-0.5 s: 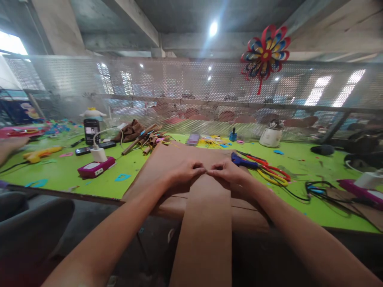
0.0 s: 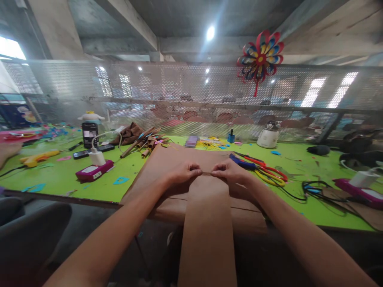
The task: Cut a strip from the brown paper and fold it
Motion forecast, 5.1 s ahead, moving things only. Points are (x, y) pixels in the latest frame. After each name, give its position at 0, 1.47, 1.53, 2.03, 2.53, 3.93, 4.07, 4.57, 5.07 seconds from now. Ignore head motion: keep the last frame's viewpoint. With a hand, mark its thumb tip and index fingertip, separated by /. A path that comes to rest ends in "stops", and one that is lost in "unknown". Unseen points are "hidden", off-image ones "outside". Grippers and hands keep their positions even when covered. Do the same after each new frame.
brown paper strip: (208, 227) (212, 235) (211, 235) (210, 234) (204, 221) (218, 227) (221, 228) (217, 227) (220, 222)
left hand: (202, 173)/(200, 178) (196, 179)/(198, 181) (195, 180)/(198, 181) (196, 181)/(197, 185) (204, 164)/(197, 170) (207, 174)/(207, 177) (206, 176)/(206, 178) (207, 175)/(204, 178) (204, 172)/(198, 176)
right hand: (212, 175)/(212, 178) (218, 180)/(217, 184) (219, 181)/(218, 184) (219, 182)/(219, 185) (220, 174)/(214, 174) (209, 173)/(209, 176) (209, 172)/(211, 176) (208, 172)/(211, 176) (216, 166)/(220, 170)

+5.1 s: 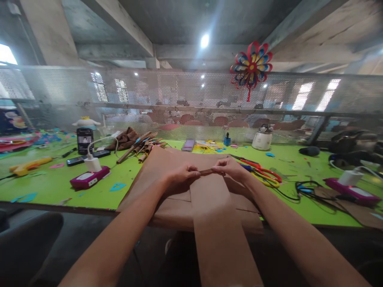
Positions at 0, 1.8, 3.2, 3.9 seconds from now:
brown paper strip: (218, 226) (203, 221) (205, 232) (205, 234)
left hand: (202, 175)/(196, 180) (198, 168)/(200, 171) (192, 181)/(193, 182) (183, 183)/(191, 184)
right hand: (213, 169)/(217, 173) (209, 180)/(209, 184) (213, 182)/(211, 184) (217, 185)/(215, 186)

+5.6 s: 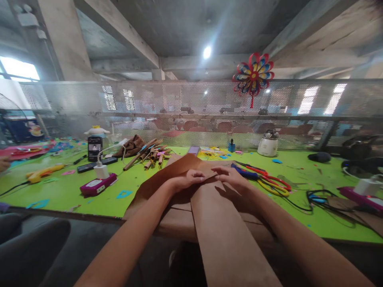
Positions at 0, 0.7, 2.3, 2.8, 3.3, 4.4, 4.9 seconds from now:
brown paper strip: (224, 230) (222, 237) (214, 237) (222, 235) (217, 232) (228, 222) (222, 220)
left hand: (208, 180)/(208, 184) (209, 184)/(208, 184) (209, 181)/(210, 182) (208, 182)/(204, 185) (203, 180)/(197, 186) (204, 179)/(202, 182) (209, 184)/(211, 187)
right hand: (217, 178)/(212, 174) (214, 181)/(219, 185) (211, 180)/(215, 188) (212, 179)/(219, 184) (217, 179)/(224, 185) (219, 180)/(210, 171) (215, 180)/(214, 181)

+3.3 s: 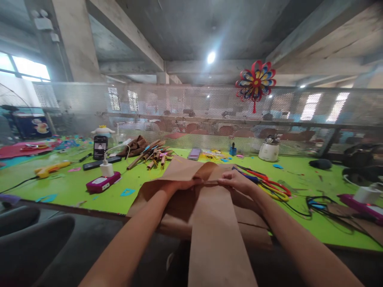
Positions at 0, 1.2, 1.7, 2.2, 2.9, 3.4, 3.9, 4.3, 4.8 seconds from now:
brown paper strip: (217, 233) (227, 223) (222, 220) (201, 238) (204, 241) (210, 245) (211, 242) (212, 244) (215, 240)
left hand: (204, 181)/(198, 187) (205, 180)/(203, 183) (210, 185)/(212, 188) unknown
right hand: (218, 181)/(225, 187) (220, 181)/(212, 172) (216, 181)/(215, 182) (213, 192)/(212, 194) (212, 190)/(211, 193) (215, 191)/(213, 193) (222, 191)/(220, 193) (222, 194)/(223, 194) (220, 189)/(219, 192)

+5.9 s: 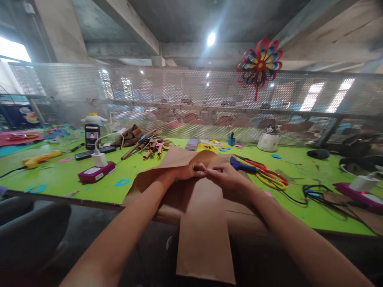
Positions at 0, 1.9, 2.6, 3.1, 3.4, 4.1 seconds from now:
brown paper strip: (205, 226) (216, 226) (218, 222) (221, 207) (217, 205) (210, 216)
left hand: (206, 176)/(207, 176) (206, 175)/(200, 179) (205, 175)/(197, 179) (203, 170)/(198, 176) (207, 176)/(204, 184) (205, 173)/(205, 176)

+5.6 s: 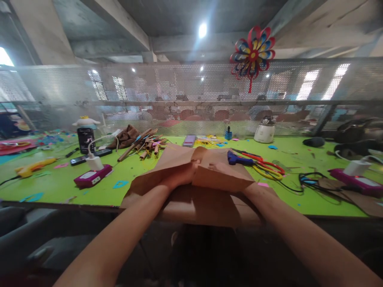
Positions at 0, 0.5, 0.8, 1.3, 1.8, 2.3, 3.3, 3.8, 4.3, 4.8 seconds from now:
brown paper strip: hidden (217, 188) (216, 199) (215, 204) (214, 208) (216, 198) (222, 211) (217, 212) (217, 215) (217, 216)

